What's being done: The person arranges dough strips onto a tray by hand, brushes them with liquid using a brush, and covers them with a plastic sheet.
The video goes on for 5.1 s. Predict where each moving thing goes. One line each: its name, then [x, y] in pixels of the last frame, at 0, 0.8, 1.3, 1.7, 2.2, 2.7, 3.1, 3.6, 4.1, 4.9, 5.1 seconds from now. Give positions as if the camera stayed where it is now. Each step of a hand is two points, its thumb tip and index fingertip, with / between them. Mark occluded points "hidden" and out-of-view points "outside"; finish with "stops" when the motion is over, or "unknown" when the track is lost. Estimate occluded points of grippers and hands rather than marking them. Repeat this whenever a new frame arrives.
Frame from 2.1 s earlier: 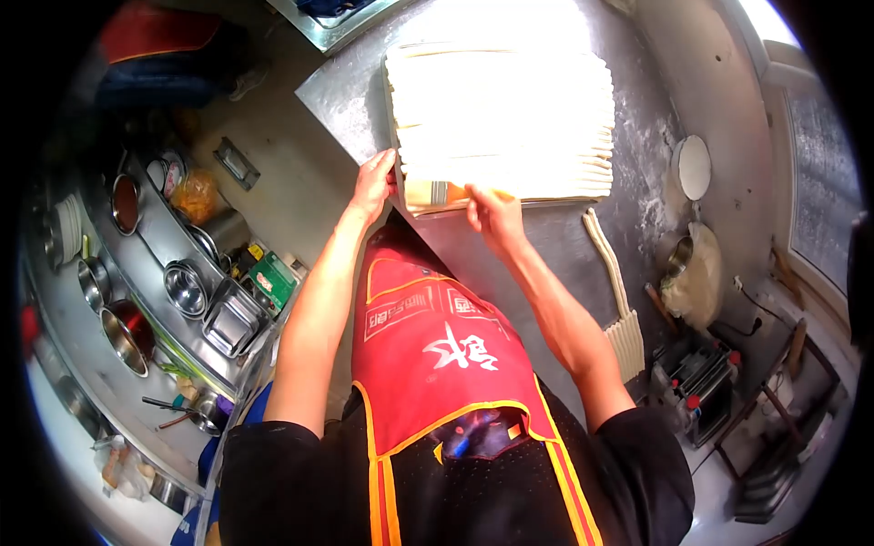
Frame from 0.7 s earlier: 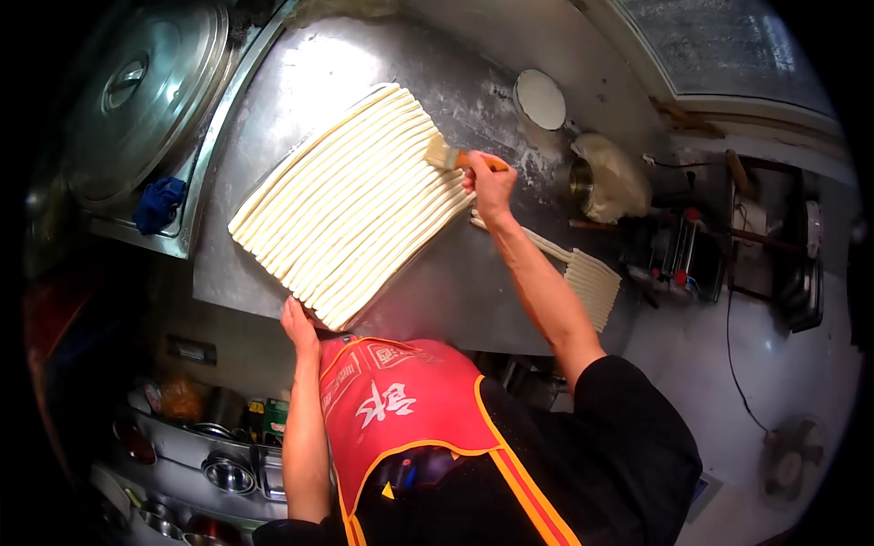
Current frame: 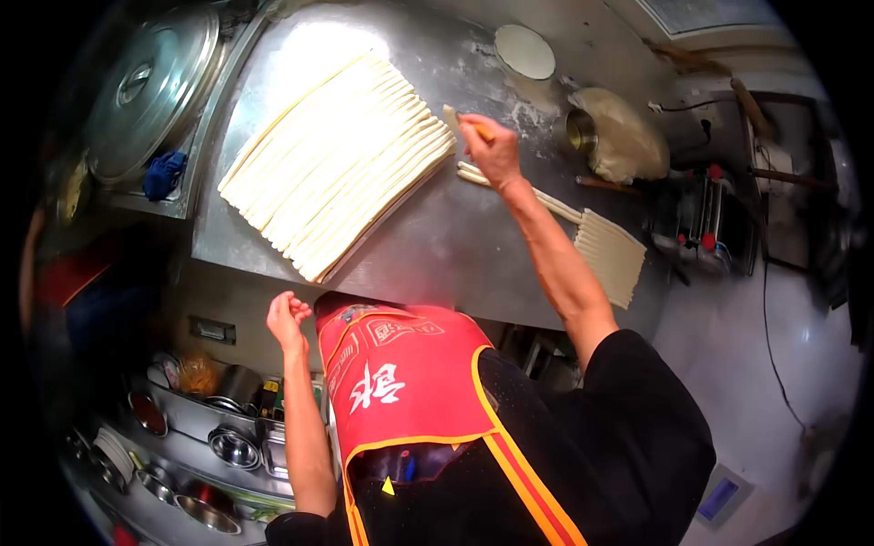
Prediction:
wooden-handled pastry brush: [467, 126] [372, 235] [433, 131] [364, 204] [278, 247] [264, 254] [310, 177] [323, 149] [340, 98] [266, 140] [375, 50]
left hand: [285, 295]/[292, 296] [326, 401]/[328, 404] [289, 348]/[289, 349] [288, 367]/[288, 367] [283, 345]/[283, 345] [283, 351]/[283, 351] [286, 354]/[285, 354] [285, 352]/[284, 353] [281, 348]/[282, 347] [274, 339]/[275, 339] [283, 352]/[283, 351]
right hand: [465, 125]/[461, 124] [368, 237]/[371, 237] [435, 124]/[433, 128] [365, 197]/[363, 205] [285, 251]/[287, 249] [277, 251]/[270, 246] [313, 177]/[314, 182] [319, 152]/[319, 153] [334, 99]/[336, 103] [264, 136]/[265, 137] [374, 46]/[374, 47]

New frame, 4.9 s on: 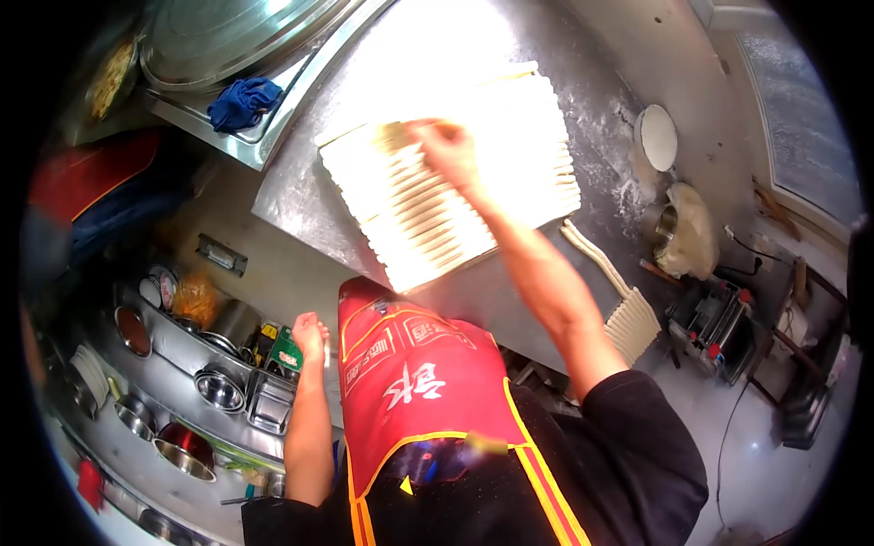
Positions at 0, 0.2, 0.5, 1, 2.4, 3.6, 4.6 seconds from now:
wooden-handled pastry brush: [412, 131] [565, 91] [351, 182] [571, 111] [589, 203] [592, 228] [375, 247]
left hand: [315, 314]/[315, 314] [318, 326]/[317, 325] [308, 294]/[308, 293] [315, 302]/[316, 302] [351, 374]/[352, 373] [342, 343]/[342, 344] [313, 306]/[315, 305]
right hand: [414, 126]/[411, 125] [567, 87]/[564, 86] [354, 185]/[359, 188] [579, 107]/[574, 106] [595, 198]/[585, 204] [590, 229]/[586, 228] [371, 246]/[367, 243]

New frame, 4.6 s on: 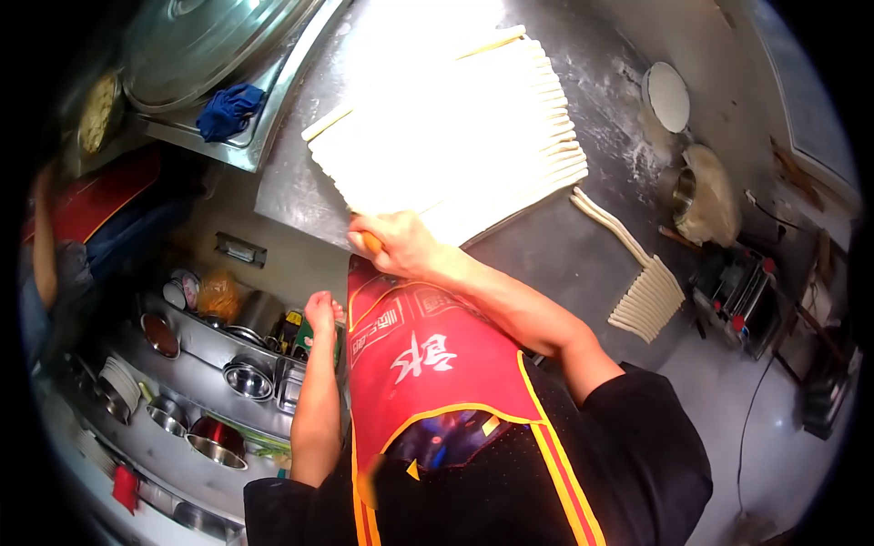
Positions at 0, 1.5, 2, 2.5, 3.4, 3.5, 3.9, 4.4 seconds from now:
wooden-handled pastry brush: [366, 236] [690, 205] hidden hidden hidden hidden hidden hidden
pair of long dough strips: [410, 79] [410, 79] [413, 73] [411, 79] [424, 99] [424, 99] [424, 92] [417, 96]
left hand: [327, 293]/[329, 292] [274, 212]/[270, 204] [313, 131]/[312, 121] [317, 131]/[313, 123] [331, 165]/[324, 152] [331, 166]/[325, 152] [361, 142]/[355, 132] [371, 133]/[364, 124]
right hand: [363, 235]/[358, 233] [707, 213]/[704, 210] [663, 165]/[662, 166] [512, 40]/[505, 30] [540, 68]/[536, 55] [540, 68]/[535, 54] [505, 69]/[500, 58] [451, 95]/[442, 80]

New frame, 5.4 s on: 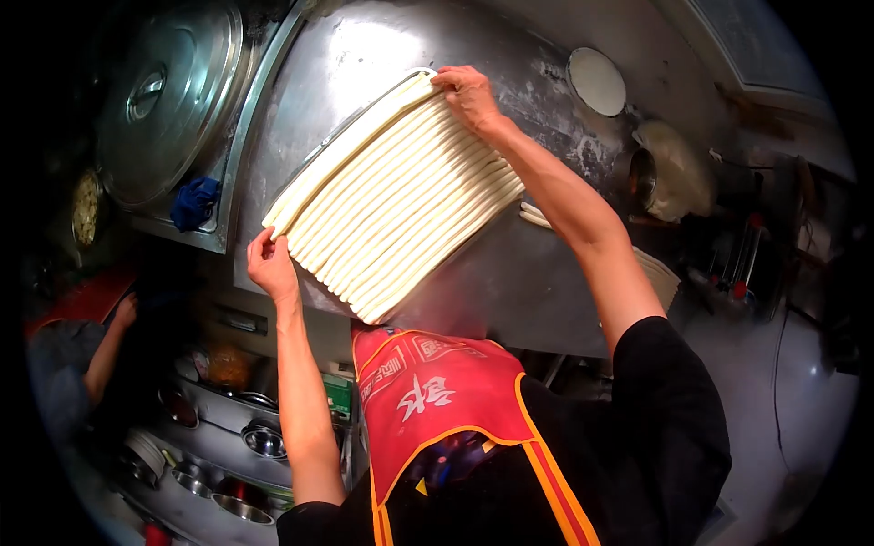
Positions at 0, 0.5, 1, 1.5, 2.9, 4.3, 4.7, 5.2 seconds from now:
pair of long dough strips: [537, 217] [537, 217] [537, 217] [525, 215] [378, 160] [358, 170] stops
left hand: [280, 238]/[274, 227] [268, 232]/[264, 230] [512, 264]/[524, 248] [533, 221]/[536, 214] [273, 249]/[268, 243] [507, 293]/[506, 284] [603, 326]/[598, 315] [604, 303]/[595, 295]
right hand: [445, 86]/[433, 82] [442, 86]/[430, 75] [572, 263]/[572, 255] [627, 262]/[627, 251] [429, 89]/[430, 81] [548, 324]/[545, 319] [642, 338]/[647, 336] [654, 326]/[654, 323]

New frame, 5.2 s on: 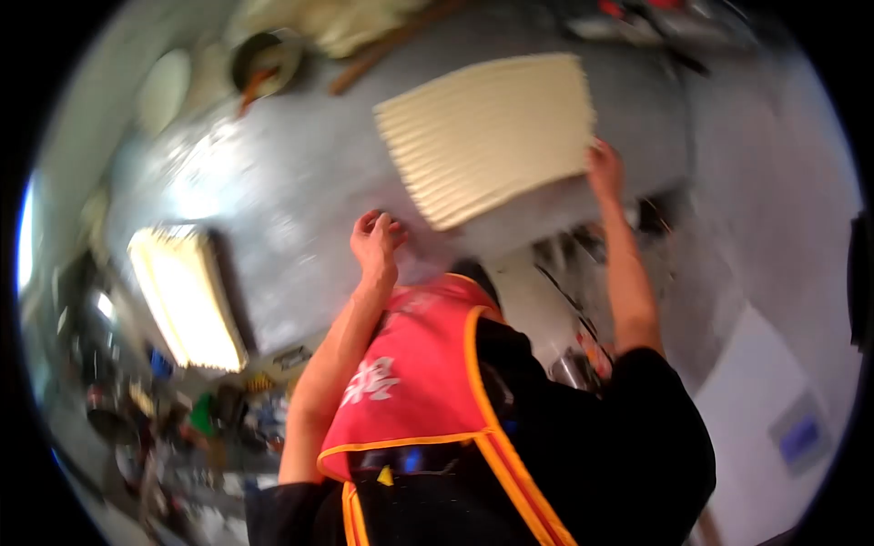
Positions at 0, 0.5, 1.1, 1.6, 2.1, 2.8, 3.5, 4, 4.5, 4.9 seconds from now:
metal tray loaded with dough strips: [187, 298] [195, 297] [230, 274] [282, 245] stops
bunch of four dough strips: [511, 180] [511, 180] [511, 180] [511, 180] [514, 174] [514, 180] [465, 212] [246, 274] [248, 267] [249, 258]
left hand: [386, 217]/[378, 211] [225, 311]/[218, 299] [270, 282]/[264, 275] [341, 248]/[338, 236] [427, 209]/[419, 209] [423, 208]/[416, 212] [410, 275]/[396, 268] [272, 350]/[263, 352] [271, 351]/[263, 349] [271, 343]/[263, 342]
right hand: [590, 149]/[593, 141] [589, 140]/[591, 138] [590, 138]/[598, 133] [588, 145]/[594, 134] [595, 149]/[595, 137] [591, 144]/[593, 136] [562, 147]/[545, 125] [215, 202]/[207, 193] [219, 189]/[213, 177] [218, 180]/[212, 169]

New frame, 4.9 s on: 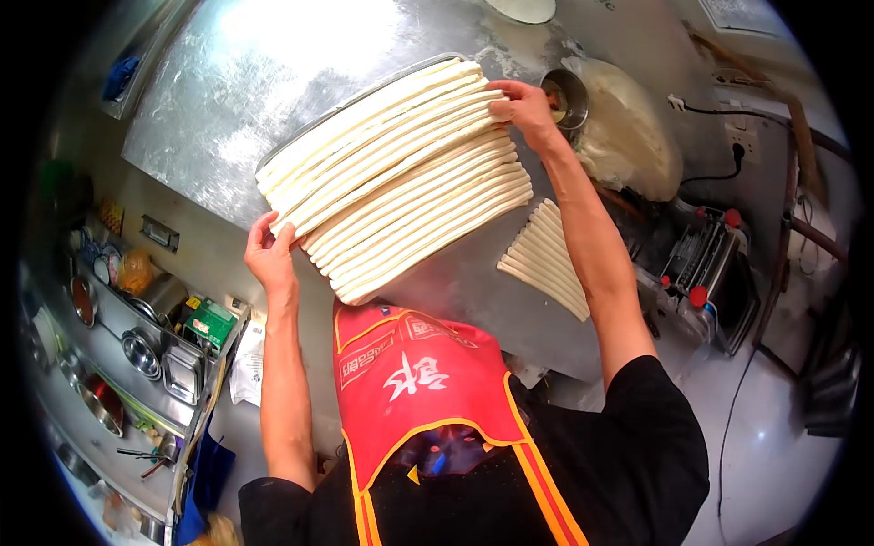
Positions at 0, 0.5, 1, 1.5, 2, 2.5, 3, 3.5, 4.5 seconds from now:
bunch of four dough strips: [538, 274] [538, 274] [538, 274] [538, 274] [545, 275] [550, 278] [550, 281] [565, 292] [408, 182]
left hand: [288, 225]/[276, 212] [297, 235]/[280, 227] [318, 233]/[306, 242] [426, 285]/[435, 275] [514, 251]/[505, 243] [524, 252]/[515, 250] [522, 254]/[520, 243] [523, 276]/[528, 265] [318, 254]/[306, 240]
right hand: [492, 101]/[488, 85] [503, 124]/[504, 113] [447, 151]/[452, 156] [523, 274]/[521, 267] [588, 314]/[590, 309] [599, 311]/[593, 311] [595, 310]/[597, 308] [610, 314]/[617, 304] [504, 137]/[502, 123]

